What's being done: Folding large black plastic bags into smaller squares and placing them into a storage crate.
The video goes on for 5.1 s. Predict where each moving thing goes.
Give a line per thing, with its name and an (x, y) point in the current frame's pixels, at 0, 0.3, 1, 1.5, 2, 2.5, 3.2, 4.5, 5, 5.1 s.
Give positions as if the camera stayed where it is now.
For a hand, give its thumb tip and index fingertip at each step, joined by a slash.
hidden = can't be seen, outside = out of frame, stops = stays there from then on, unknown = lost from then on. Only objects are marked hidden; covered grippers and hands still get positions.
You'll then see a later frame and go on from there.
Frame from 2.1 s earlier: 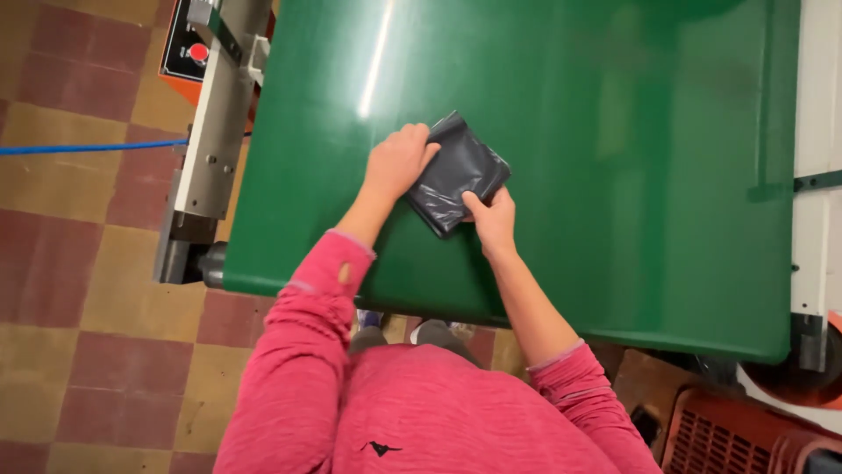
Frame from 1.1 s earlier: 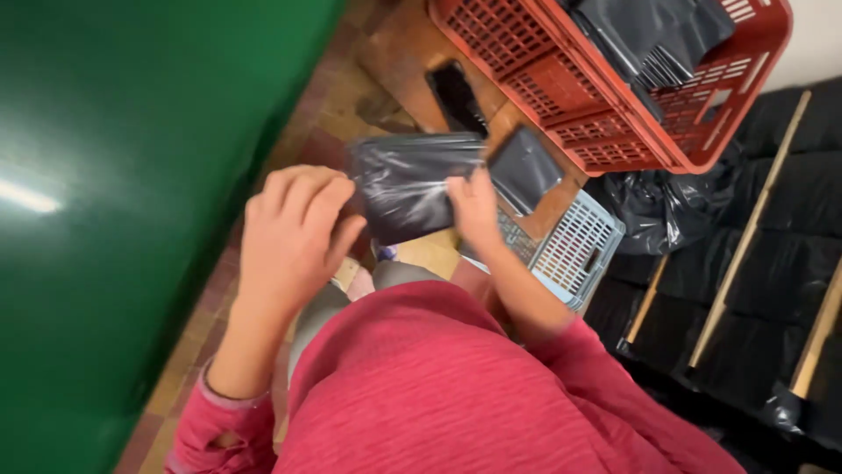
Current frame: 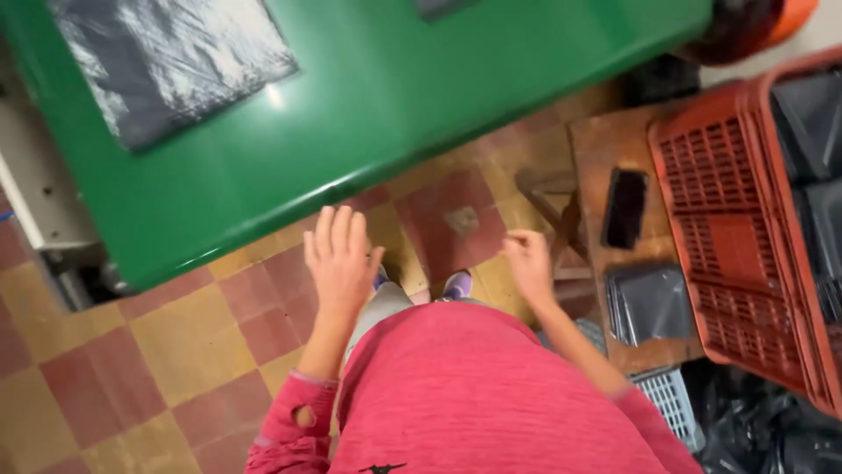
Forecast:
black plastic bag: (174, 55) (139, 97) (114, 41) (187, 38) (189, 53) (187, 74) (223, 88) (266, 107) stops
black plastic bag: (445, 7) (445, 7) (445, 7) (445, 7) (445, 7) (445, 7) (445, 7) outside outside outside
left hand: (381, 249)/(362, 213) (228, 232)/(194, 206) (155, 205)/(149, 182) (74, 10)/(67, 17) (122, 20)/(101, 13) (43, 62)/(118, 60) (204, 150)/(199, 151) (486, 83)/(507, 65) outside outside
right hand: (510, 244)/(514, 234) (308, 213)/(296, 166) (305, 171)/(278, 149) outside outside (233, 60)/(219, 46) (201, 143)/(179, 126) (531, 125)/(520, 98) outside outside

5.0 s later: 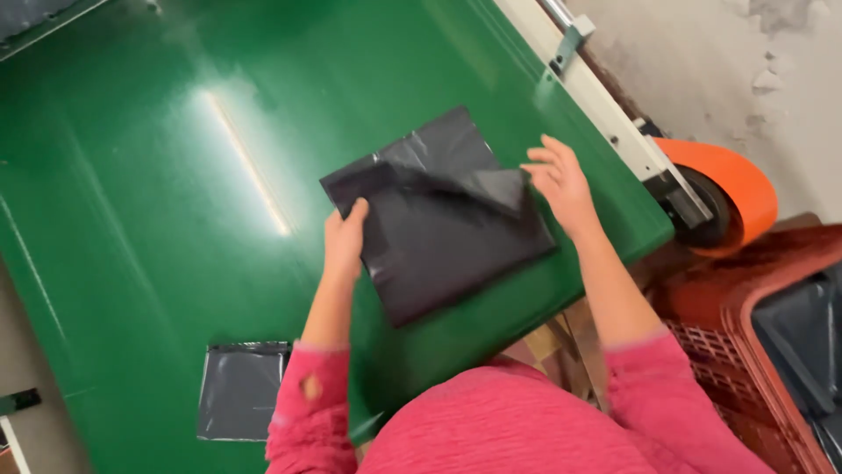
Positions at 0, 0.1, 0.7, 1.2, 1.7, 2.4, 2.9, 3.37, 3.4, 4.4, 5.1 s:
black plastic bag: (441, 217) (437, 210) (432, 212) (453, 239) (470, 263) (504, 251) (359, 353) (315, 355) (315, 356) outside outside
left hand: (361, 202)/(369, 204) (354, 190)/(357, 196) (398, 205)/(397, 201) (379, 269)/(371, 253) (471, 332)/(462, 329) (470, 249)/(451, 247) (300, 397)/(284, 405) (275, 367)/(247, 370) (276, 367)/(248, 369) outside outside
right hand: (535, 175)/(544, 141) (505, 137)/(515, 110) (431, 141)/(427, 131) (511, 252)/(502, 245) (475, 335)/(459, 318) (532, 268)/(529, 266) (382, 370)/(381, 344) (320, 377)/(330, 350) (320, 378)/(331, 349) outside outside

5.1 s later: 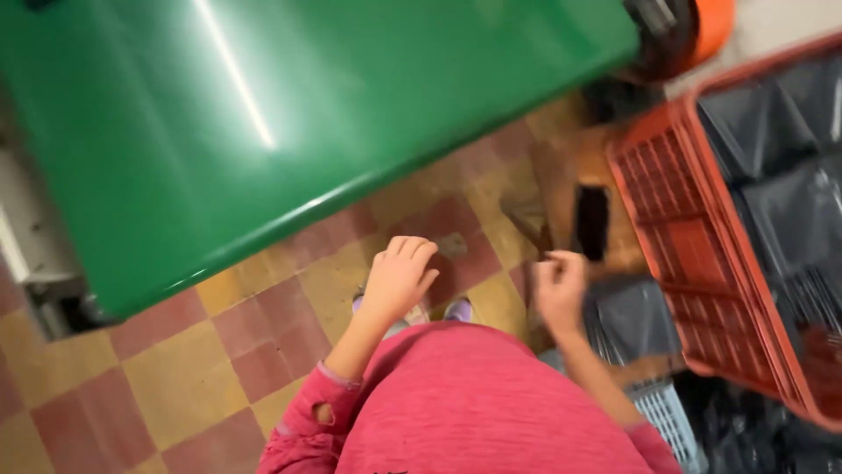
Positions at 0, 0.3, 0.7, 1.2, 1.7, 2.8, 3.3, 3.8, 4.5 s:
black plastic bag: hidden (72, 42) (108, 118) (92, 144) (174, 106) (166, 168) (211, 187) (246, 168) (257, 202)
black plastic bag: hidden outside outside outside outside outside outside outside (418, 20)
left hand: (434, 275)/(432, 251) (263, 252)/(229, 224) (199, 249)/(150, 209) (131, 307)/(127, 296) (79, 128)/(91, 153) (28, 169)/(39, 165) (172, 252)/(166, 251) (174, 145)/(166, 154) (408, 193)/(433, 174)
right hand: (547, 262)/(553, 255) (320, 235)/(312, 195) (246, 227)/(218, 173) (271, 245)/(259, 239) (177, 27)/(176, 20) (211, 171)/(195, 164) (181, 243)/(156, 226) (254, 168)/(247, 169) (475, 174)/(465, 171)

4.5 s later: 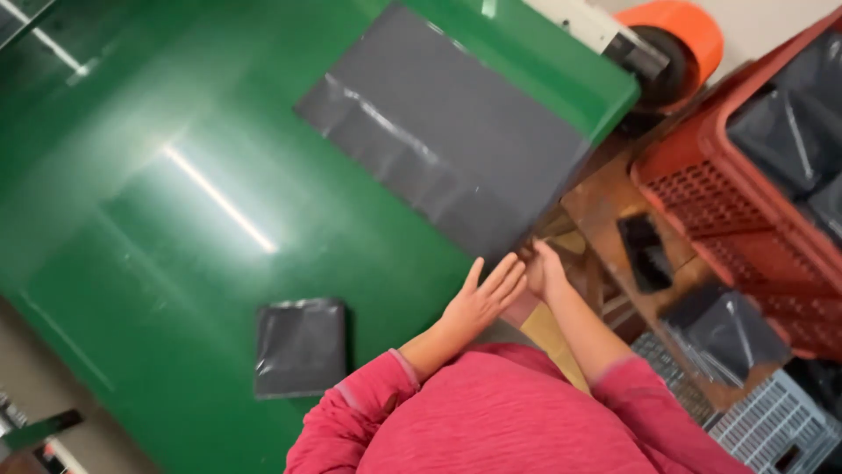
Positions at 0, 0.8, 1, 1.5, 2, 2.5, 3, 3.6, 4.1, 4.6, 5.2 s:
black plastic bag: (445, 138) (435, 106) (446, 96) (442, 98) (476, 103) (513, 128) (518, 139) (497, 231) (395, 300) (487, 294) (786, 337)
left hand: (500, 298)/(518, 273) (377, 86)/(374, 94) (376, 89)/(370, 91) (426, 79)/(420, 85) (402, 132)/(405, 132) (532, 175)/(521, 177) (493, 135)/(475, 143) (480, 261)/(462, 267) (363, 309)/(335, 315) (496, 313)/(492, 302) (714, 372)/(716, 345)
right hand: (535, 239)/(521, 238) (515, 73)/(505, 66) (460, 23)/outside (425, 23)/(420, 14) (528, 83)/(520, 74) (538, 176)/(517, 160) (549, 132)/(534, 136) (514, 245)/(504, 209) (416, 311)/(413, 288) (511, 299)/(507, 259) (810, 355)/(818, 343)

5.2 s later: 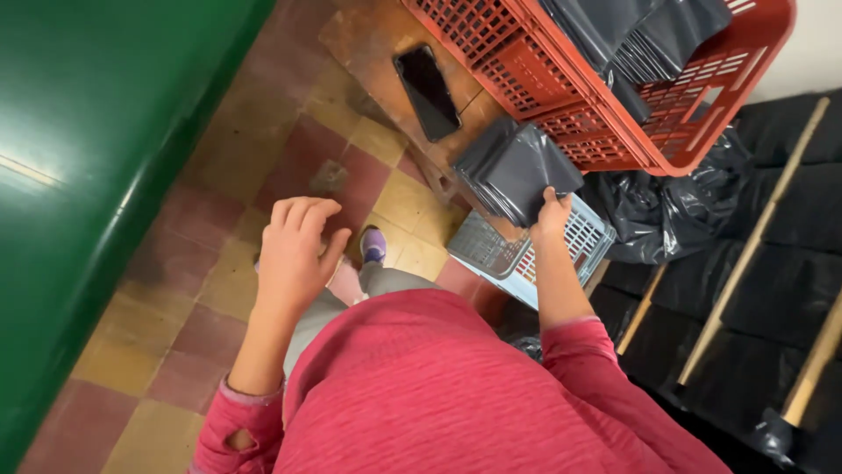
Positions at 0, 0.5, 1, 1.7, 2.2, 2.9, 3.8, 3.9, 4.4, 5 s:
black plastic bag: (529, 175) (507, 175) stops
black plastic bag: hidden hidden outside outside outside outside outside outside (57, 258) (25, 277)
left hand: (346, 235)/(335, 207) (307, 261)/(288, 242) (101, 375)/(46, 378) (1, 428)/outside outside outside outside outside outside outside
right hand: (547, 187)/(555, 173) (526, 159)/(557, 141) (123, 324)/(64, 302) (78, 307)/(14, 289) outside outside outside outside (9, 283)/(16, 287) (227, 191)/(235, 204)

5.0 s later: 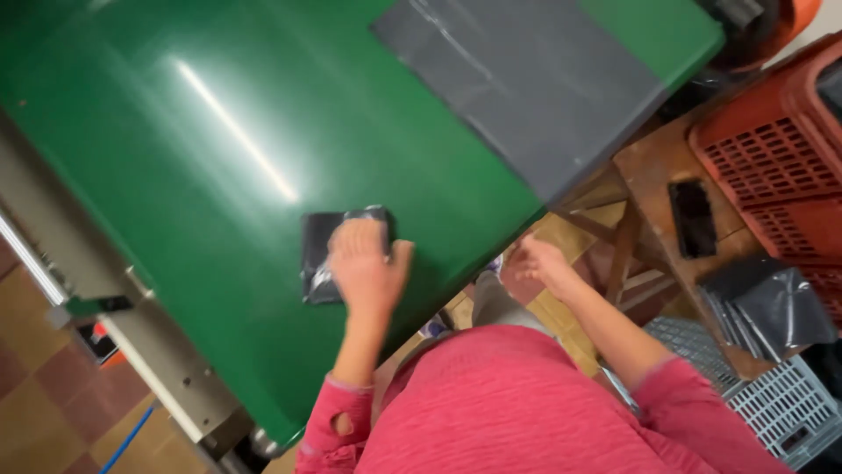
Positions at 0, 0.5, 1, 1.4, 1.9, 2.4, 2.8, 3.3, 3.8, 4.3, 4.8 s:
black plastic bag: (526, 79) (495, 85) (474, 44) (467, 65) (464, 51) (497, 49) (514, 85) (533, 80) (540, 87) (433, 187) (419, 212)
left hand: (405, 244)/(377, 224) (569, 203)/(595, 178) outside (405, 16)/(390, 27) (413, 7)/(440, 9) (498, 50)/(460, 35) (548, 73)/(531, 86) (525, 22)/(507, 28) (526, 92)/(509, 92) (398, 192)/(377, 203) (438, 208)/(430, 201)
right hand: (527, 237)/(517, 249) (607, 185)/(586, 177) outside outside outside (557, 1)/outside (556, 100)/(543, 82) (579, 47)/(564, 47) (544, 98)/(543, 70) (443, 202)/(445, 170) (472, 207)/(492, 130)

